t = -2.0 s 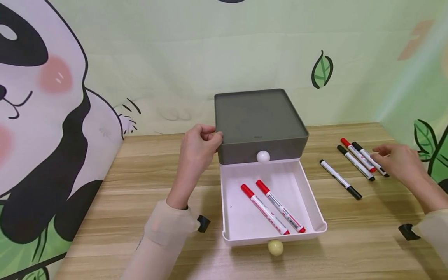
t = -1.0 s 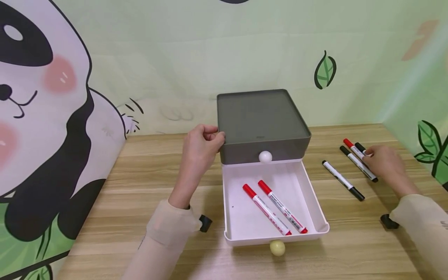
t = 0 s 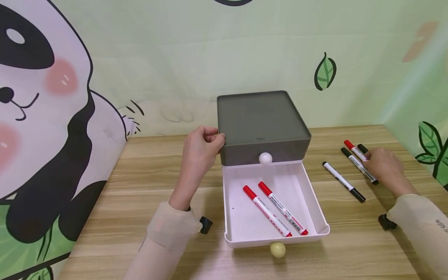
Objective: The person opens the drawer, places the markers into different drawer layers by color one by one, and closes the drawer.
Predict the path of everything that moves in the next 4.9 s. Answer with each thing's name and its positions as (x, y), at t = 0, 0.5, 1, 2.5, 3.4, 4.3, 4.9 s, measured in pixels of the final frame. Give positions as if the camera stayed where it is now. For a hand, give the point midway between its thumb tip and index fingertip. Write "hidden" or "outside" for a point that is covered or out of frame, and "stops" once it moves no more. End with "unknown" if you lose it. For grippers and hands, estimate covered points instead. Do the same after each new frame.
red-capped white marker: (361, 156) (364, 153) (364, 151) (353, 156) (344, 165) (337, 173) (321, 179)
right hand: (353, 159) (355, 157) (355, 155) (346, 165) (341, 177) (335, 184) (323, 190)

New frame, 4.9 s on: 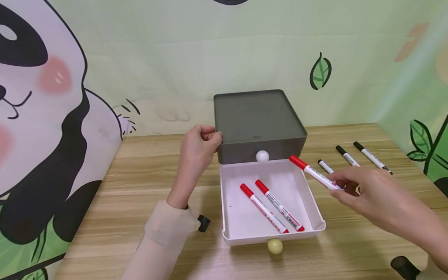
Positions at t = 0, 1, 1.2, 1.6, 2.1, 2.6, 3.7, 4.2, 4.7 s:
red-capped white marker: (317, 176) (294, 181) (292, 181) (285, 199) stops
white drawer with yellow knob: (270, 203) (270, 203) (270, 203) (270, 203) (270, 203) (270, 203) (270, 203) (269, 198) (265, 188)
right hand: (319, 187) (295, 189) (293, 189) (290, 188) (288, 203) (282, 231) (266, 243) (265, 233) (260, 209)

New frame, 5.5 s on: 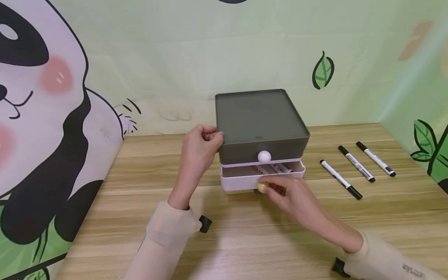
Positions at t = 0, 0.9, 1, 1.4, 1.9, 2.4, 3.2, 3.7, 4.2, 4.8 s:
yellow drawer with gray knob: (245, 191) (245, 191) (245, 191) (245, 191) (245, 191) (254, 186) (261, 195) (264, 202) (267, 211) (267, 216)
right hand: (255, 183) (255, 173) (255, 173) (257, 174) (256, 187) (253, 186) (257, 203) (260, 215) (263, 237) (264, 250)

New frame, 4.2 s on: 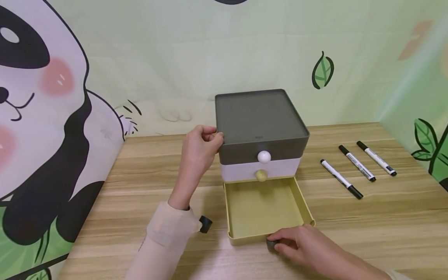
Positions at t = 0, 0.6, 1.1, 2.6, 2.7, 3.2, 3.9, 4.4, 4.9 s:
right hand: (264, 237) (265, 250) (272, 246) (323, 177) (325, 175) (333, 167) (328, 169) (326, 173) (325, 173)

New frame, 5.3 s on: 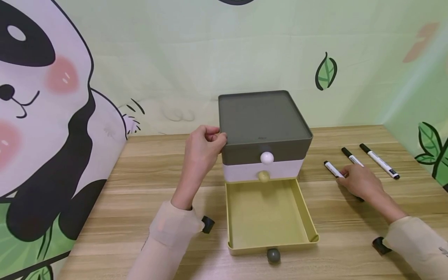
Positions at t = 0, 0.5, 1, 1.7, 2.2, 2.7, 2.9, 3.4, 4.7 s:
black-capped white marker: (343, 180) (349, 173) (358, 164) (379, 144) (383, 146) (376, 155) (371, 160) (351, 173) (291, 196)
right hand: (327, 176) (331, 169) (339, 160) (358, 142) (363, 143) (355, 151) (349, 155) (331, 168) (281, 193)

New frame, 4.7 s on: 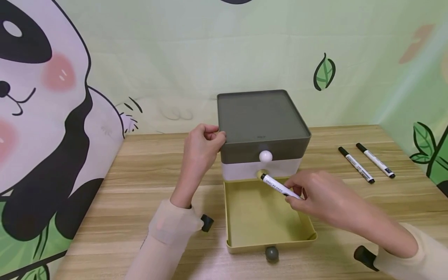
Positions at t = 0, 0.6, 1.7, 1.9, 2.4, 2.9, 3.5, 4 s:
black-capped white marker: (290, 194) (272, 205) (264, 227) stops
right hand: (279, 192) (261, 202) (273, 194) (278, 191) (295, 184) (313, 176) (335, 166) (344, 163)

